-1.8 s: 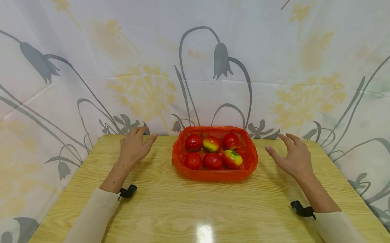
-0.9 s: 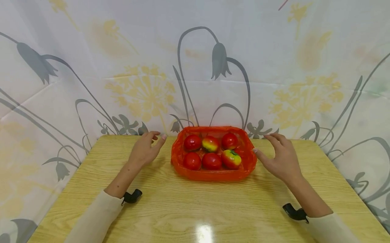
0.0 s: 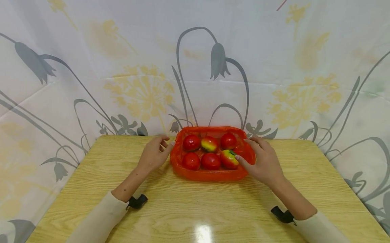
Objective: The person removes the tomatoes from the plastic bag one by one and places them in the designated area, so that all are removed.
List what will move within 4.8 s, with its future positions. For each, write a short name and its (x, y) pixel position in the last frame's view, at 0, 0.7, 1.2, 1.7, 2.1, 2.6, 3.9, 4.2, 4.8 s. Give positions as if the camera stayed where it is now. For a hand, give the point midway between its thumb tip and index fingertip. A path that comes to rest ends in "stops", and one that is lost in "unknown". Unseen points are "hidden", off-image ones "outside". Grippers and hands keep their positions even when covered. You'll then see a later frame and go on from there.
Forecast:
yellow-red tomato with green stem: (230, 159) (230, 159) (230, 159) (229, 157) (230, 157) (231, 153) (249, 140) (254, 138) (260, 137)
left hand: (174, 141) (174, 145) (176, 148) stops
right hand: (242, 149) (231, 150) (229, 153) (227, 154) (227, 155) (229, 152) (246, 138) (251, 136) (258, 134)

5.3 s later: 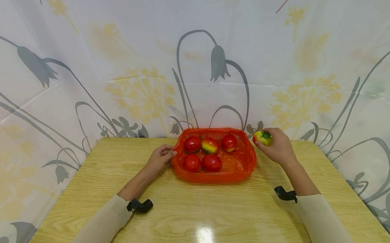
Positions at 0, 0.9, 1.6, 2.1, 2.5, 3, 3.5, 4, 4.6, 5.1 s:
right hand: (261, 137) (260, 142) (260, 142) (261, 139) (257, 136) (246, 138) (232, 145) (221, 152) (213, 158) (212, 161)

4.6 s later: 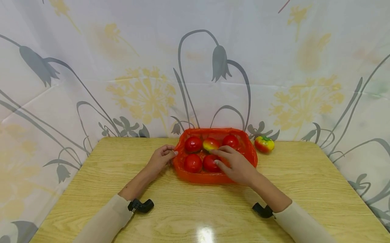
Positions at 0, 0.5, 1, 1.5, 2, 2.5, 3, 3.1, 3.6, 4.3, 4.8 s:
oval red tomato: (212, 163) (212, 164) (214, 165) (215, 164) (218, 161) (221, 156) (230, 149) (232, 148) (240, 143) (254, 137) (261, 135)
right hand: (214, 158) (213, 161) (214, 163) (214, 164) (217, 160) (220, 156) (229, 149) (231, 148) (240, 141) (253, 135) (261, 132)

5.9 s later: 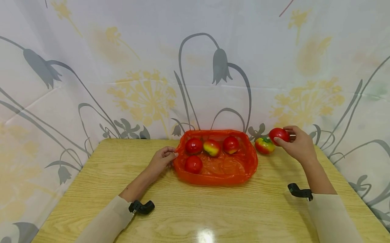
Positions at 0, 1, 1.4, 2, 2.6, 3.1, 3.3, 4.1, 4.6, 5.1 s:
oval red tomato: (279, 136) (288, 142) (286, 145) stops
right hand: (280, 133) (288, 140) (287, 142) (286, 143) (286, 141) (282, 137) (279, 135) (261, 134) (248, 138) (232, 146)

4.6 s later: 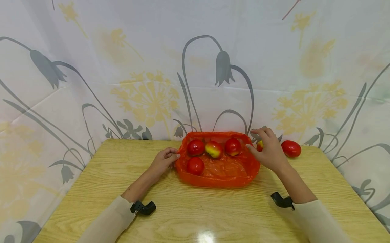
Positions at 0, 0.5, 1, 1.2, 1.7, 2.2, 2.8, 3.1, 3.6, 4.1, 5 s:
round red tomato: (195, 166) (195, 166) (195, 166) (195, 166) (195, 166) (195, 166) (195, 166) (195, 166) (195, 166) (198, 165) (211, 161)
right hand: (250, 140) (234, 147) (219, 152) (215, 155) (204, 159) (198, 162) (192, 164) (193, 165) (194, 165) (196, 164) (209, 161)

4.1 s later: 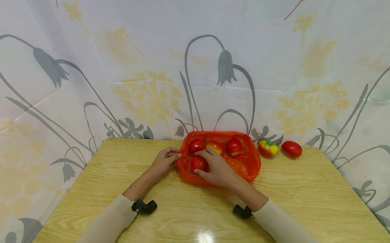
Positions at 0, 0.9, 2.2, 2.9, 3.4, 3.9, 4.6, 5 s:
round red tomato: (199, 164) (212, 161) (245, 153) (259, 146) (269, 143) (278, 140) (288, 139) (294, 140)
right hand: (197, 163) (210, 160) (244, 153) (257, 145) (268, 140) (278, 137) (288, 136) (295, 135)

